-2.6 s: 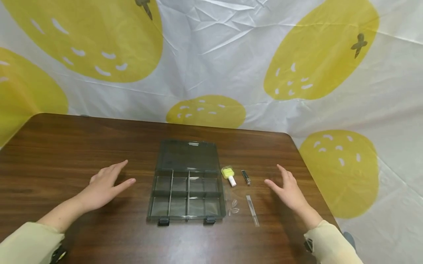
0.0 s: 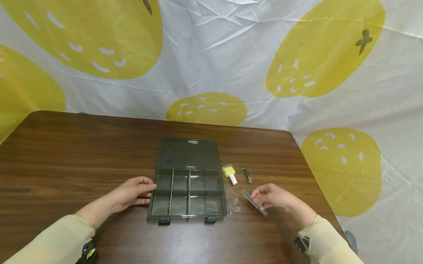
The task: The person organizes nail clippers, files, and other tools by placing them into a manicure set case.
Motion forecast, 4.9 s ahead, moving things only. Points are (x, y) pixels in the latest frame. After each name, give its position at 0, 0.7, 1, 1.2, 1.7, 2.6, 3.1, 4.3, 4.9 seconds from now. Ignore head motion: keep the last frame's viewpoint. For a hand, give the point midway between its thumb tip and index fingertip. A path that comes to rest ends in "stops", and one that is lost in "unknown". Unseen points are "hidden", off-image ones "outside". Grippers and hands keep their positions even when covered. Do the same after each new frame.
clear glass nail file: (254, 203) (235, 197) (221, 199) (216, 200) (211, 206) (205, 210) stops
right hand: (252, 197) (234, 192) (222, 193) (217, 195) (212, 200) (243, 166) (249, 167) (247, 172) (244, 173)

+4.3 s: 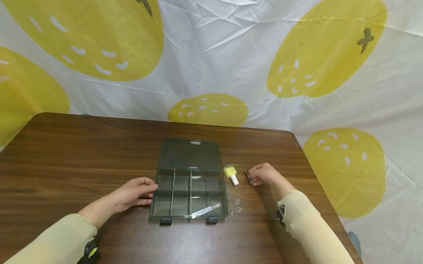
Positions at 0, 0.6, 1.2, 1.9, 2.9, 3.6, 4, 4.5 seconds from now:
metal nail clippers: (249, 177) (245, 179) (222, 186) (195, 197) (178, 207) stops
right hand: (248, 172) (245, 174) (224, 181) (198, 191) (207, 177) (236, 164) (233, 167) (230, 168)

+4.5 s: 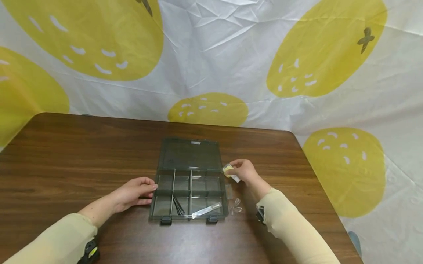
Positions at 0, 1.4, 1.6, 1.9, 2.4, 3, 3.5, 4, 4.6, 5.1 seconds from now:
yellow nail polish bottle: (229, 172) (232, 172) (228, 173) (220, 175) (210, 179) (206, 186) stops
right hand: (230, 168) (234, 164) (230, 166) (222, 168) (211, 172) (207, 179) (214, 174) (235, 182) (240, 201) (240, 204)

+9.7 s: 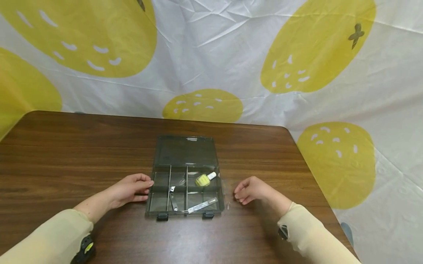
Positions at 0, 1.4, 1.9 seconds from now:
clear artificial nail tip: (235, 197) (190, 174) (184, 175)
right hand: (236, 192) (195, 171) (189, 170)

